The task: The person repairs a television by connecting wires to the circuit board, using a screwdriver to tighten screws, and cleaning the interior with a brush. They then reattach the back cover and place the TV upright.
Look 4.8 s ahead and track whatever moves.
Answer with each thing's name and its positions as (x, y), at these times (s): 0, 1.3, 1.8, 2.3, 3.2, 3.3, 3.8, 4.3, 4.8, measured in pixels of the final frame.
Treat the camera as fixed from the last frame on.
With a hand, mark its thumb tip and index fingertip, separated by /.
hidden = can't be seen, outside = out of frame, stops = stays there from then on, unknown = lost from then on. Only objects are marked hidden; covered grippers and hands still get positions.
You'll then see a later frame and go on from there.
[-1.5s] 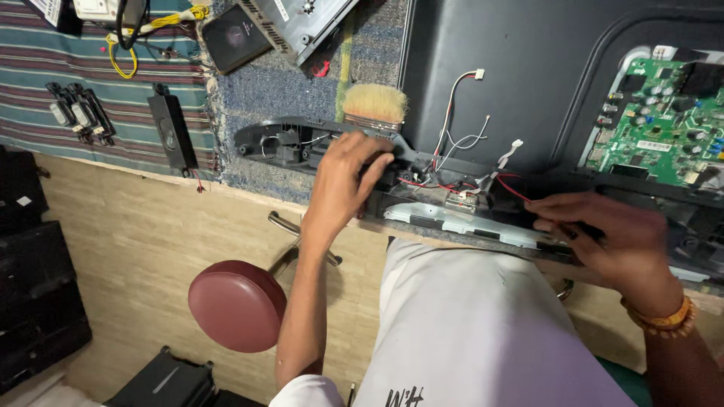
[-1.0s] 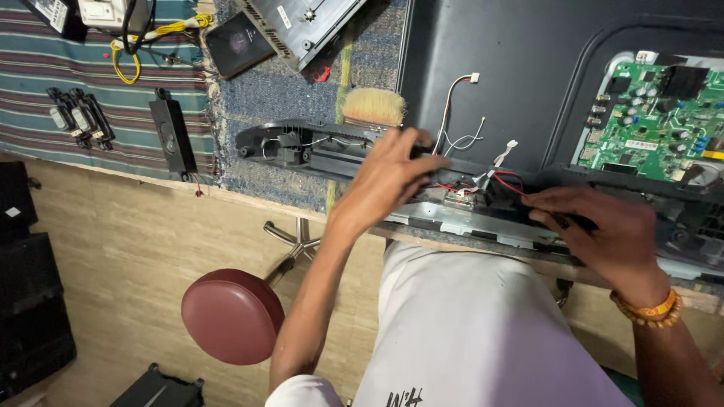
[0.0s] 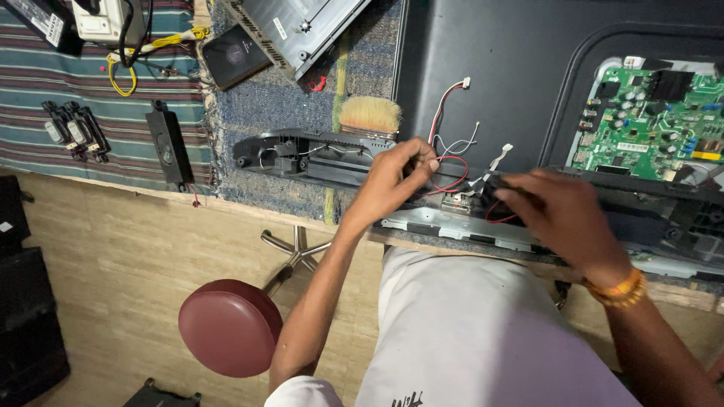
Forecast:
long black plastic speaker cover: (481, 194) (574, 201) (595, 206) (594, 206) (585, 198) (585, 197) (585, 201) (585, 202) (615, 209)
red and black speaker wire: (469, 185) (551, 195) (567, 199) (566, 193) (553, 189) (553, 188) (550, 195) (551, 196) (587, 199)
left hand: (433, 165)/(427, 165) (545, 198)/(542, 187) (558, 197)/(558, 191) (555, 195)/(558, 189) (546, 192)/(546, 188) (547, 192)/(547, 188) (544, 192)/(540, 188) (546, 195)/(544, 188) (544, 203)/(543, 192)
right hand: (501, 197)/(500, 182) (564, 185)/(557, 175) (633, 181)/(612, 167) (601, 192)/(588, 178) (579, 196)/(570, 179) (576, 195)/(569, 180) (576, 197)/(565, 181) (580, 197)/(570, 183) (706, 190)/(688, 162)

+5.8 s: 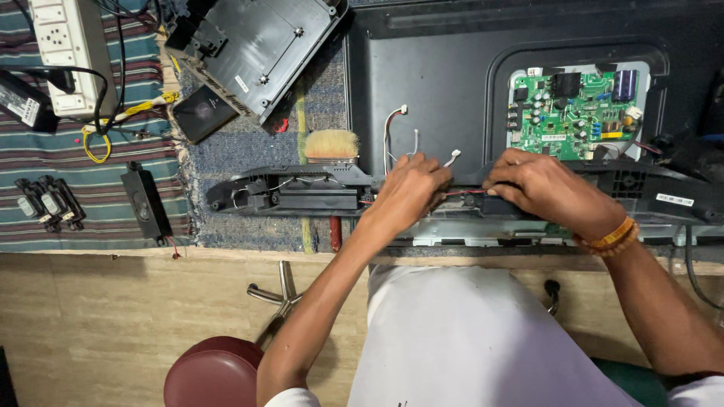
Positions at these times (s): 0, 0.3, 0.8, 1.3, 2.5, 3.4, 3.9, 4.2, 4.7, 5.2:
long black plastic speaker cover: (466, 192) (462, 189) (449, 187) (457, 186) (465, 174) (470, 192) (581, 187) (669, 319) (432, 243) (529, 259)
red and black speaker wire: (462, 192) (465, 188) (468, 183) (479, 181) (573, 206) stops
left hand: (439, 195)/(444, 182) (458, 186)/(467, 166) (458, 185)/(450, 168) (466, 186)/(455, 169) (477, 178)/(477, 160) (398, 215)/(383, 207) (526, 240)/(495, 221) (602, 299)/(597, 283) (274, 289)/(245, 267) (408, 273)/(406, 238)
right hand: (492, 195)/(487, 183) (498, 191)/(489, 179) (490, 190)/(487, 182) (505, 168)/(516, 158) (507, 179)/(496, 147) (684, 257)/(669, 251) (591, 247)/(611, 190) (669, 331)/outside (459, 299)/(491, 244) (500, 296)/(503, 249)

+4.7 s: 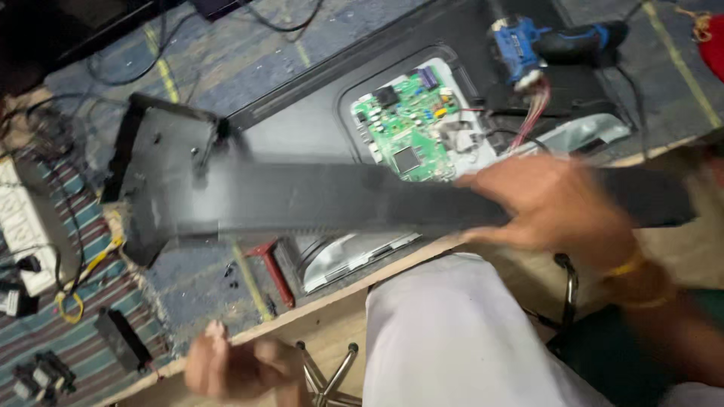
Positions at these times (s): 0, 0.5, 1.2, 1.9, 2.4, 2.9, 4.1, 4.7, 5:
long black plastic speaker cover: (407, 201) (533, 196) (504, 193) (528, 184) (555, 149) (540, 137) (552, 128) (547, 124) (534, 131)
black power cord: (636, 107) (636, 107) (700, 114) outside outside outside stops
left hand: (266, 321)/(228, 310) (425, 271)/(403, 235) (406, 266)/(390, 226) (427, 256)/(405, 223) (470, 210)/(451, 174) (469, 198)/(448, 168) (482, 192)/(455, 166) (486, 185)/(449, 142) (446, 196)/(434, 153)
right hand: (463, 244)/(462, 173) (521, 240)/(494, 190) (685, 135)/(672, 129) (708, 91)/(689, 86) outside (624, 81)/(623, 52) (657, 106)/(642, 57) (668, 98)/(643, 49) (662, 94)/(641, 46)

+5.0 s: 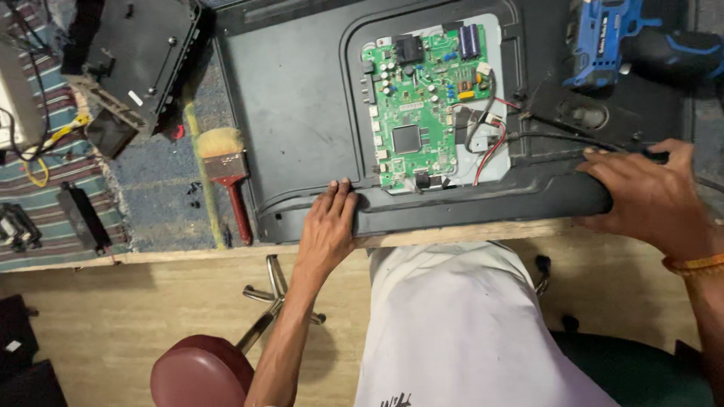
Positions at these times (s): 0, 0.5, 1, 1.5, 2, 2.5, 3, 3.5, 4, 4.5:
long black plastic speaker cover: (452, 206) (416, 239) (378, 276) (375, 274) (364, 270) (391, 272) (376, 275) (370, 271) (368, 279) (390, 295)
left hand: (356, 230)/(354, 189) (338, 267)/(330, 215) (276, 282)/(256, 252) (252, 284)/(238, 248) (247, 281)/(225, 245) (259, 281)/(228, 245) (258, 283)/(231, 256) (257, 277)/(232, 253) (255, 276)/(228, 252) (258, 282)/(233, 257)
right hand: (585, 220)/(592, 165) (457, 276)/(468, 234) (316, 282)/(271, 255) (306, 285)/(267, 245) (276, 277)/(240, 247) (299, 283)/(268, 243) (306, 275)/(257, 246) (291, 279)/(242, 254) (288, 287)/(241, 259) (356, 297)/(338, 282)

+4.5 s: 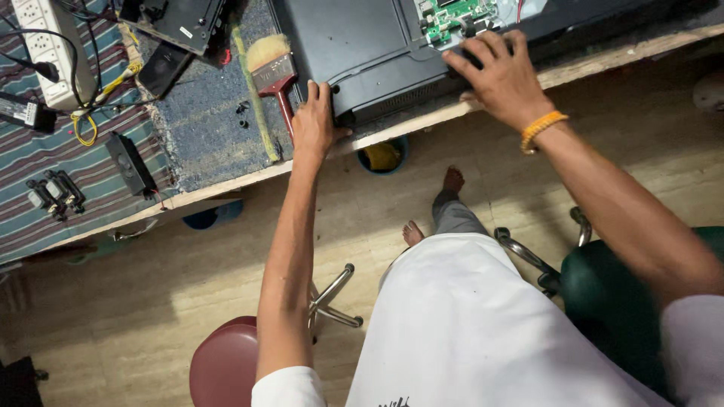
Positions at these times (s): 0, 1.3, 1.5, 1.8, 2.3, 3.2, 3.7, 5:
long black plastic speaker cover: (509, 59) (491, 56) (492, 63) (500, 49) (504, 38) (503, 53) (495, 60) (492, 51)
left hand: (346, 134)/(326, 88) (344, 133)/(323, 91) (350, 130)/(319, 91) (371, 116)/(333, 66) (569, 42)/outside (531, 59)/outside (532, 54)/(548, 2) (439, 96)/(419, 36)
right hand: (464, 95)/(451, 56) (456, 93)/(437, 53) (459, 110)/(459, 64) (574, 68)/(605, 23) (632, 24)/outside (638, 29)/outside unknown

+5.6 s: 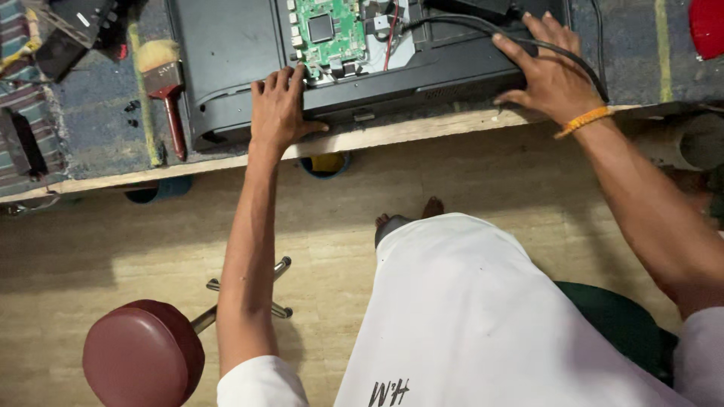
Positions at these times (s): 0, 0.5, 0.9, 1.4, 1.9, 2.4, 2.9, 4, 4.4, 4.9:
long black plastic speaker cover: (373, 90) (369, 93) (377, 96) (373, 95) (367, 97) (370, 96) (370, 98) (362, 93) (335, 96) (328, 99)
left hand: (324, 130)/(300, 63) (345, 130)/(329, 70) (420, 112)/(431, 43) (434, 111)/(438, 35) (464, 99)/(466, 40) (471, 98)/(470, 37) (480, 87)/(485, 32) (271, 146)/(231, 105) (220, 147)/(198, 89) (224, 147)/(201, 91)
right hand: (501, 105)/(497, 41) (493, 102)/(494, 45) (514, 101)/(503, 33) (521, 96)/(526, 31) (499, 100)/(518, 35) (503, 100)/(520, 29) (504, 107)/(515, 40) (391, 150)/(391, 127) (252, 145)/(215, 100) (273, 134)/(229, 87)

